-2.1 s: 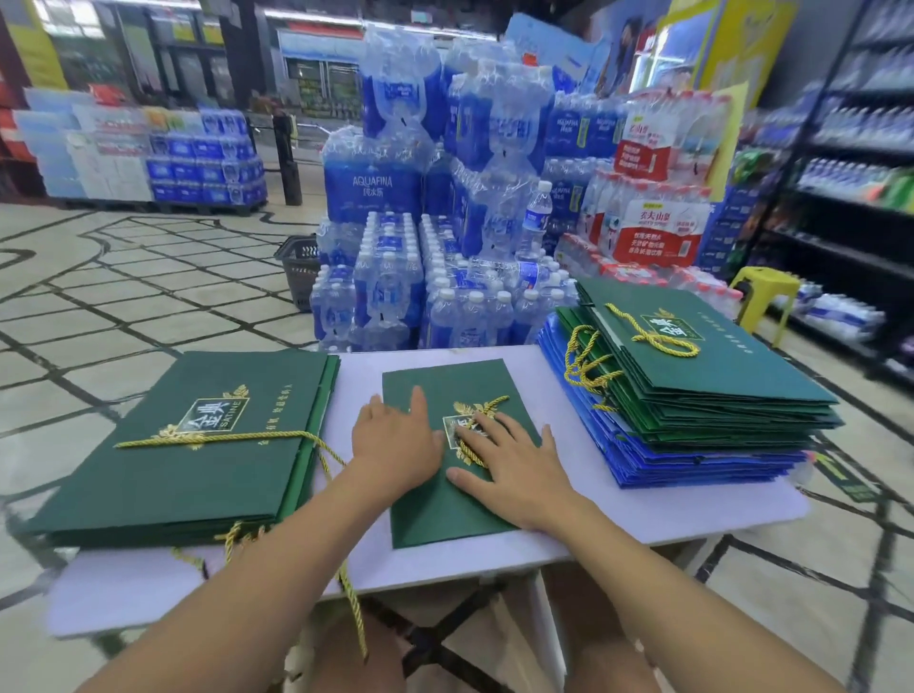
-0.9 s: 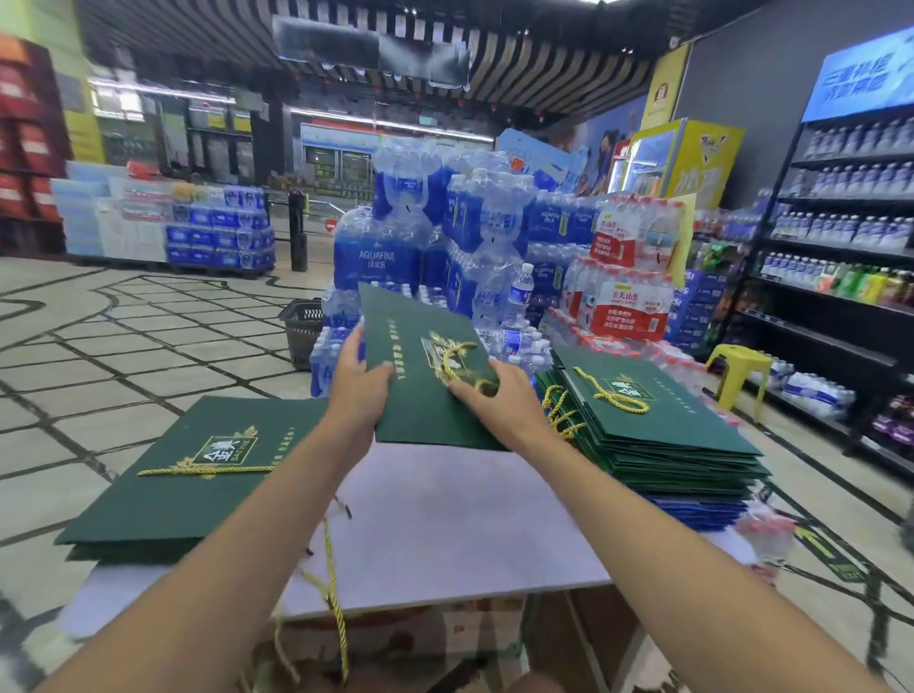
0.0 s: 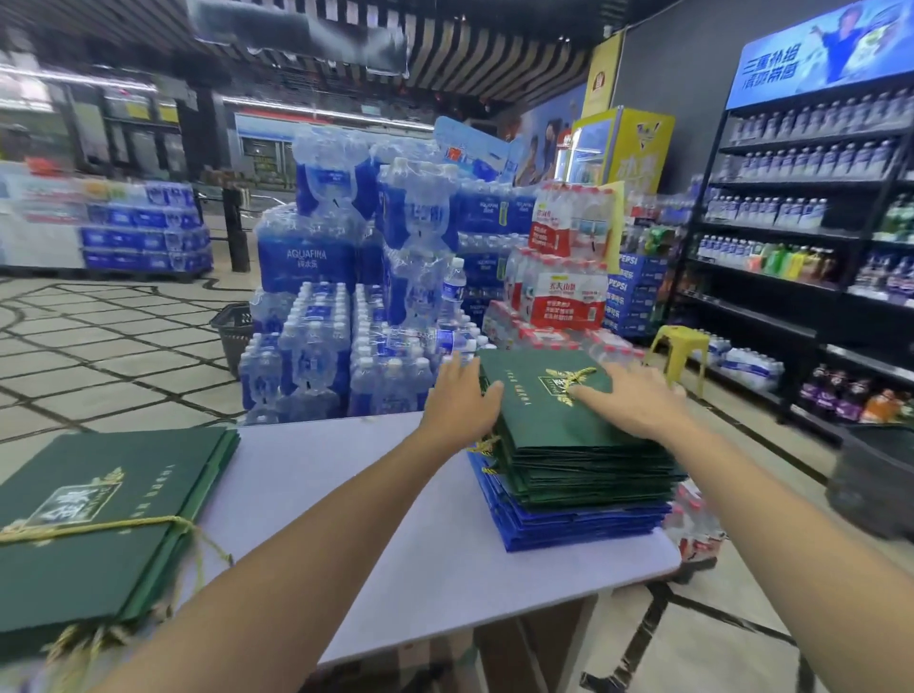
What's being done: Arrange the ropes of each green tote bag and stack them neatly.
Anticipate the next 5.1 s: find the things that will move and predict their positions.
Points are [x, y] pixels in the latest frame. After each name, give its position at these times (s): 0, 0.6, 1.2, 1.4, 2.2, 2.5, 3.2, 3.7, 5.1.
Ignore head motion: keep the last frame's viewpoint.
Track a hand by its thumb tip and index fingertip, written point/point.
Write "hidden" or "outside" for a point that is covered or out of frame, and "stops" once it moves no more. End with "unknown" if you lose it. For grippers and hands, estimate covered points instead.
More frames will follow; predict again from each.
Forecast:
dark green tote bag with gold ropes: [79, 514] [68, 523] [321, 508] [354, 512] [353, 510] [336, 486] [359, 490] stops
left hand: [497, 384]/[475, 360] [198, 518]/[158, 476] [373, 515]/[357, 484] [331, 496]/[321, 502] [281, 532]/[295, 504] [257, 535]/[280, 507] [316, 542]/[329, 511] [320, 540]/[326, 505] [306, 532]/[318, 512]
right hand: [568, 383]/[601, 360] [326, 500]/[345, 470] [365, 481]/[377, 515] [369, 493]/[398, 525] [334, 496]/[379, 487] [321, 501]/[348, 465] [367, 430]/[376, 424] [312, 335]/[313, 356] [339, 512]/[337, 523]

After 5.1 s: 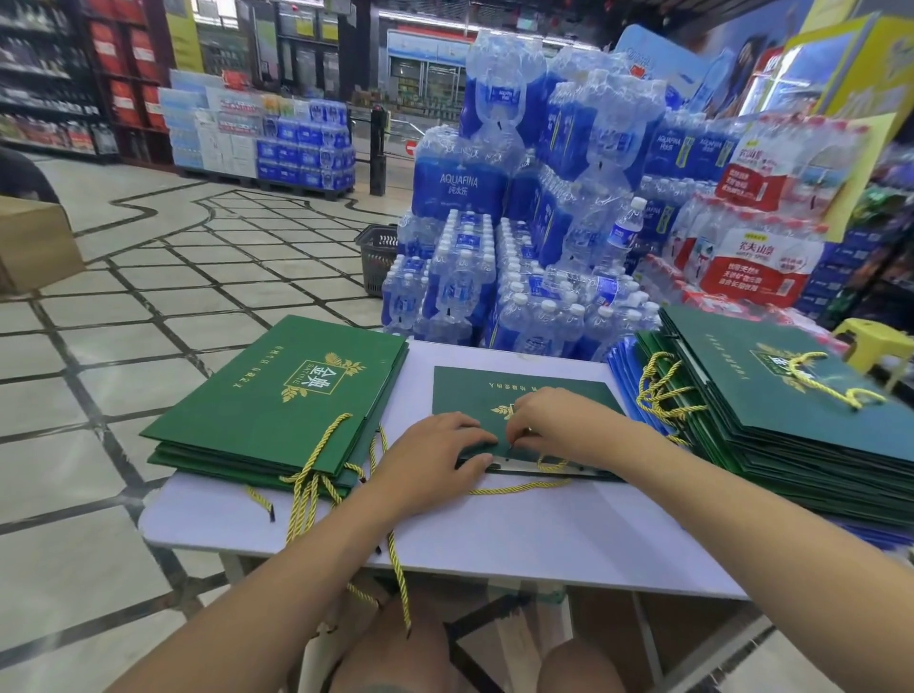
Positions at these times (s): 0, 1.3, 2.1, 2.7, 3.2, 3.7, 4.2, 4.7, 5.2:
dark green tote bag with gold ropes: [526, 417] [532, 411] [530, 414] [524, 413] [550, 325] [512, 412] [526, 424] [517, 403] [514, 411]
left hand: [489, 450]/[495, 433] [473, 422]/[481, 432] [490, 456]/[492, 430] [493, 435]/[494, 425] [469, 326]/[455, 282] [482, 438]/[490, 420] [496, 410]/[523, 393] [498, 418]/[520, 404] [526, 459]/[524, 410]
right hand: [519, 440]/[514, 449] [504, 434]/[501, 462] [510, 368]/[518, 375] [495, 394]/[501, 386] [566, 301]/[566, 314] [565, 445]/[570, 470] [532, 428]/[513, 445] [540, 424]/[548, 438] [567, 403]/[562, 407]

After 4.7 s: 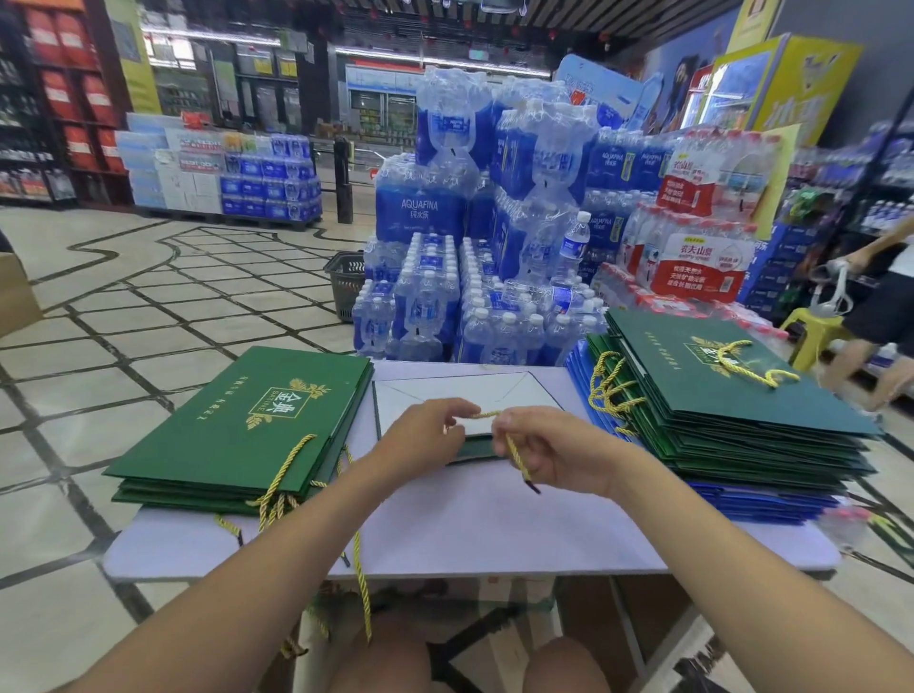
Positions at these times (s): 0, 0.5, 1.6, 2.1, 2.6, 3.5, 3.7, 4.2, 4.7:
dark green tote bag with gold ropes: [471, 410] [472, 418] [460, 418] [467, 416] [471, 418] [470, 421] [461, 423] [487, 357] [487, 429]
left hand: [458, 426]/[477, 411] [487, 463]/[483, 417] [479, 448]/[485, 443] [469, 435]/[477, 434] [469, 436]/[476, 439] [466, 450]/[461, 403] [486, 470]/[463, 414] [485, 365]/[467, 367] [438, 389]/[458, 418]
right hand: [491, 427]/[498, 438] [518, 406]/[515, 410] [519, 438]/[504, 422] [528, 436]/[548, 465] [522, 449]/[520, 472] [492, 391]/[490, 391] [489, 381]/[482, 379] [509, 310]/[504, 297] [491, 425]/[505, 399]

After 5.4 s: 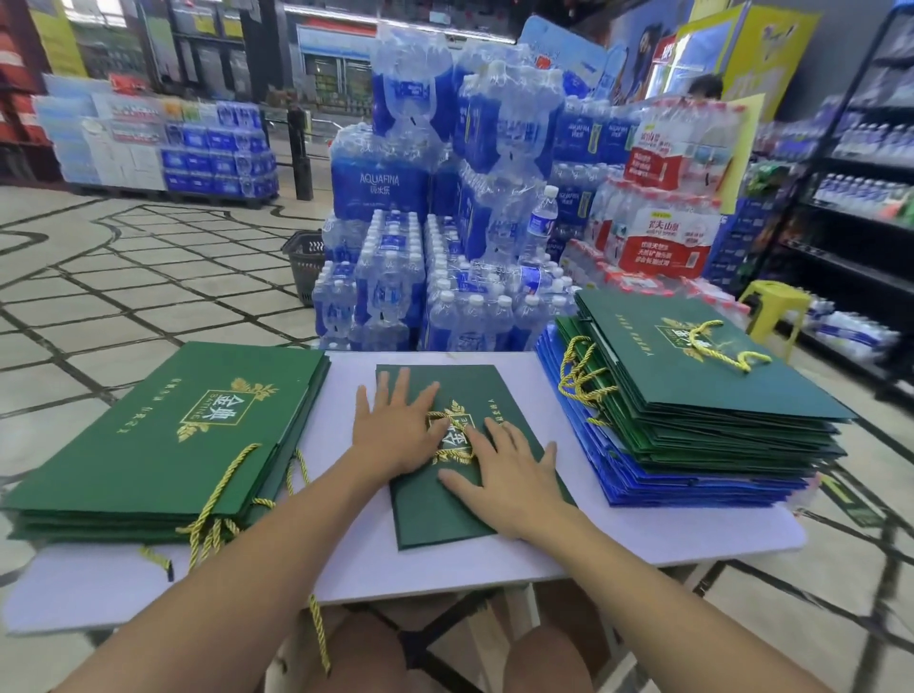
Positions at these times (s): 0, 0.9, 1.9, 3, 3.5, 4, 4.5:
dark green tote bag with gold ropes: [460, 449] [602, 264] [697, 342] stops
brighter green tote bag with gold ropes: [179, 426] [179, 426] [174, 418] [410, 415] [407, 414] stops
left hand: [444, 414]/[431, 379] [503, 242]/[489, 202] [336, 367]/[329, 348] [355, 466]/[329, 463] [418, 406]/[428, 411] [440, 462]/[439, 427] [437, 448]/[440, 424]
right hand: [446, 467]/[467, 424] [606, 225]/[602, 223] [437, 321]/[437, 307] [449, 445]/[452, 415] [461, 434]/[446, 426] [483, 461]/[501, 456] [478, 429]/[479, 405]

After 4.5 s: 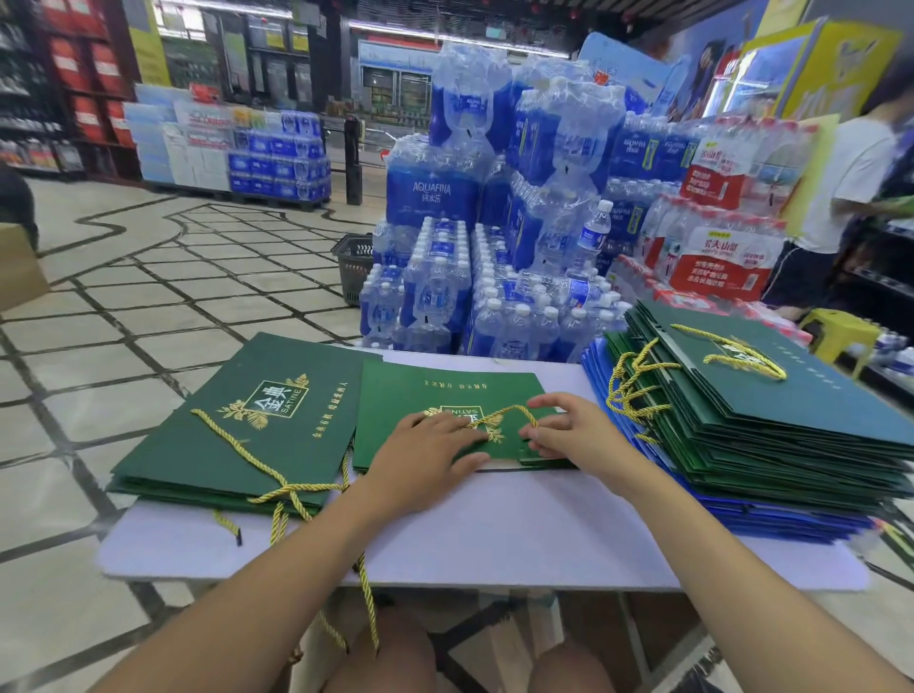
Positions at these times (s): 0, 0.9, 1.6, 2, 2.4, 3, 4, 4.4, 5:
brighter green tote bag with gold ropes: [454, 416] [452, 415] [458, 414] [468, 416] [463, 417] [469, 429] stops
left hand: [484, 449]/[487, 427] [483, 452]/[484, 431] [473, 421]/[462, 448] [479, 419]/[459, 451] [486, 423]/[483, 439] [495, 471]/[494, 446] [495, 462]/[496, 442] [493, 456]/[496, 443] [490, 438]/[484, 452]
right hand: [525, 434]/[527, 411] [522, 436]/[515, 403] [528, 411]/[531, 387] [517, 423]/[534, 454] [514, 432]/[507, 457] [524, 394]/[514, 402] [535, 446]/[530, 449] [543, 452]/[534, 463] [529, 448]/[519, 443]

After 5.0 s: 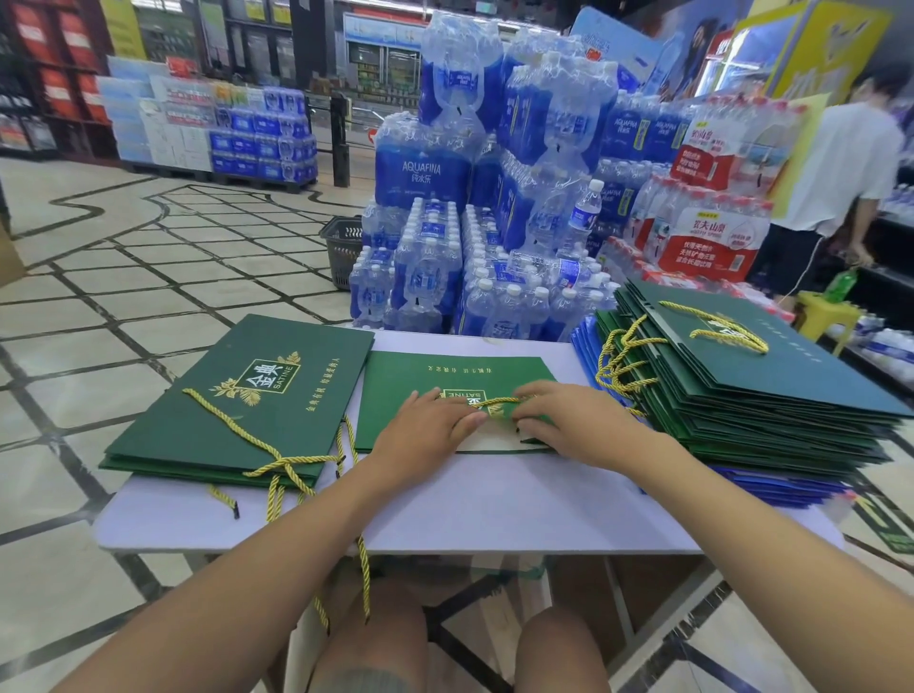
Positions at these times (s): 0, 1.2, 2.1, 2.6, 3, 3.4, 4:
brighter green tote bag with gold ropes: [461, 399] [465, 401] [467, 389] [472, 310] [487, 303] [482, 391] [504, 407]
left hand: [483, 413]/[477, 427] [456, 443]/[435, 389] [462, 400]/[424, 400] [455, 275]/[431, 299] [439, 301]/[443, 334] [441, 397]/[423, 420] [444, 422]/[428, 413]
right hand: [522, 422]/[512, 418] [491, 402]/[494, 387] [465, 391]/[466, 367] [517, 263]/[499, 234] [474, 302]/[484, 291] [506, 403]/[492, 397] [482, 407]/[473, 406]

